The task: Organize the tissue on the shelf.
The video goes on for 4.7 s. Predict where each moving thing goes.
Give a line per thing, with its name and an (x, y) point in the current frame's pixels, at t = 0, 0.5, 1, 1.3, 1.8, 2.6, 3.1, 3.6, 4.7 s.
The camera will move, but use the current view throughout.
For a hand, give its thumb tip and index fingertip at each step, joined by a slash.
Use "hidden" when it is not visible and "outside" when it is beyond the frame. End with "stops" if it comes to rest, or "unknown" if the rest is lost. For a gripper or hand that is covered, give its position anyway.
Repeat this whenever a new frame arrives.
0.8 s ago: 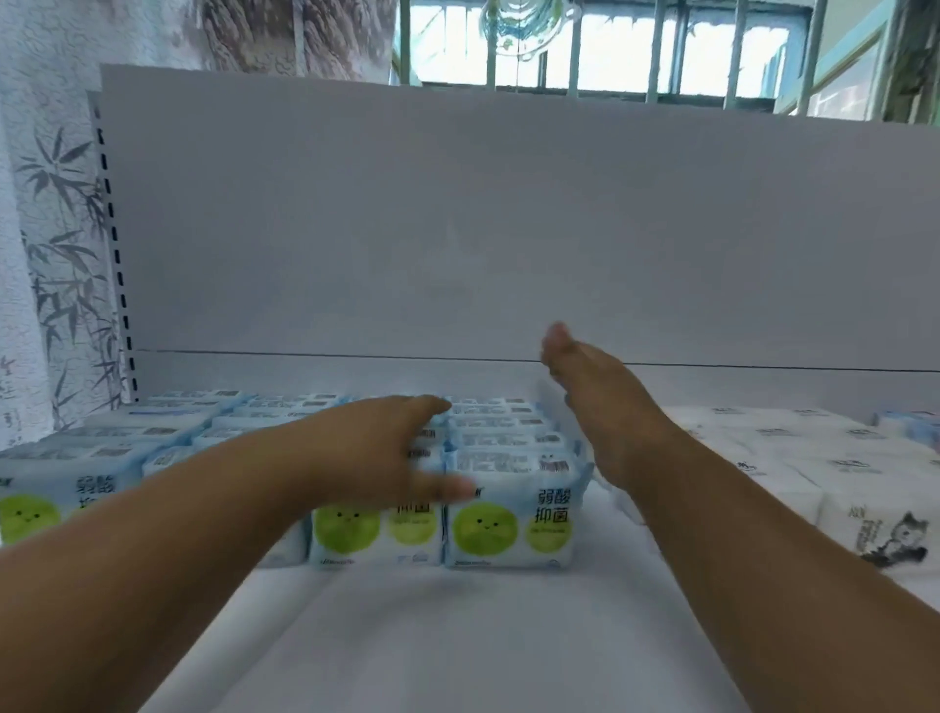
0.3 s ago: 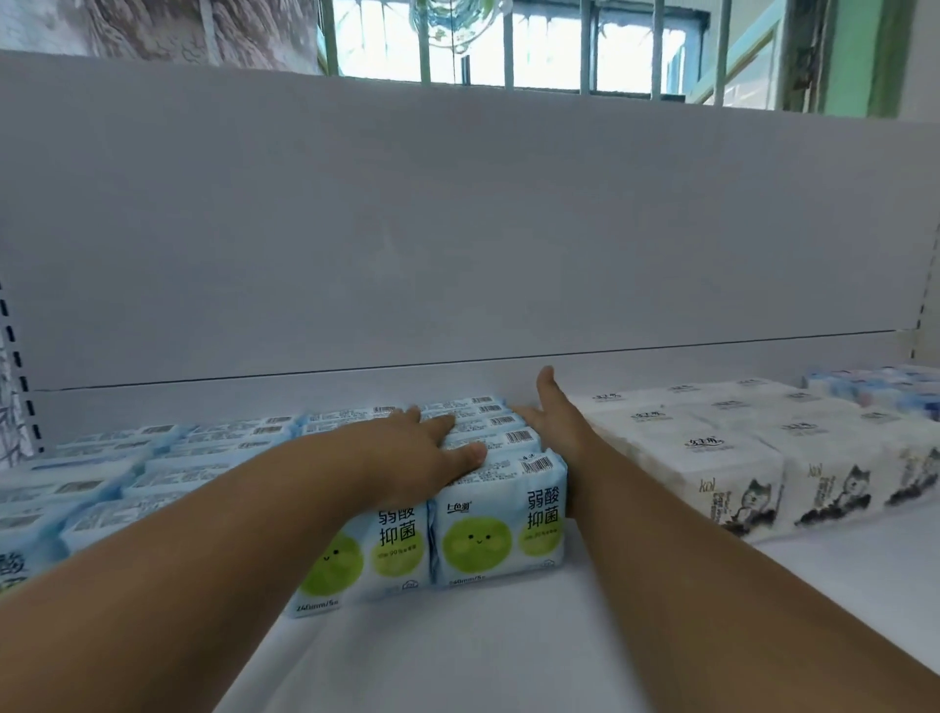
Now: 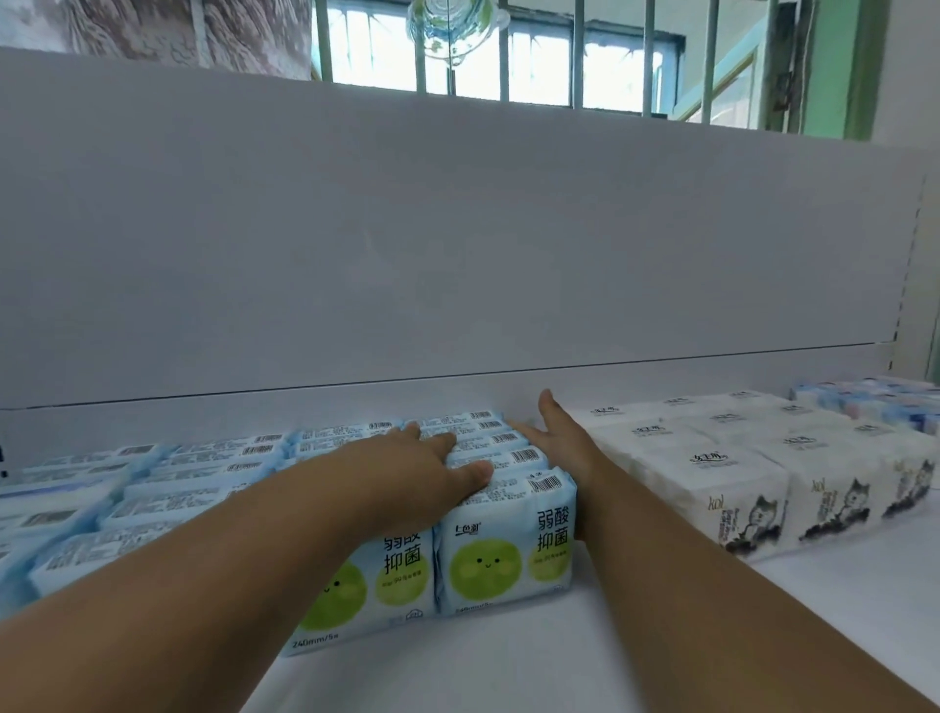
blue tissue pack with green face: (125, 566) (125, 566) (125, 566) (125, 566) (125, 566) (125, 566) (177, 607) (153, 610) (134, 622)
left hand: (491, 466)/(455, 425) (534, 469)/(488, 428) (527, 458)/(483, 431) (527, 457)/(485, 428) (527, 575)/(503, 448) (367, 592)/(390, 438) (219, 649)/(270, 451) (31, 698)/(101, 456) outside
right hand: (546, 391)/(496, 429) (549, 394)/(489, 428) (580, 403)/(513, 441) (565, 408)/(483, 440) (559, 411)/(483, 442) (474, 582)/(449, 445) (339, 616)/(303, 463) (139, 668)/(139, 468) outside/(61, 466)

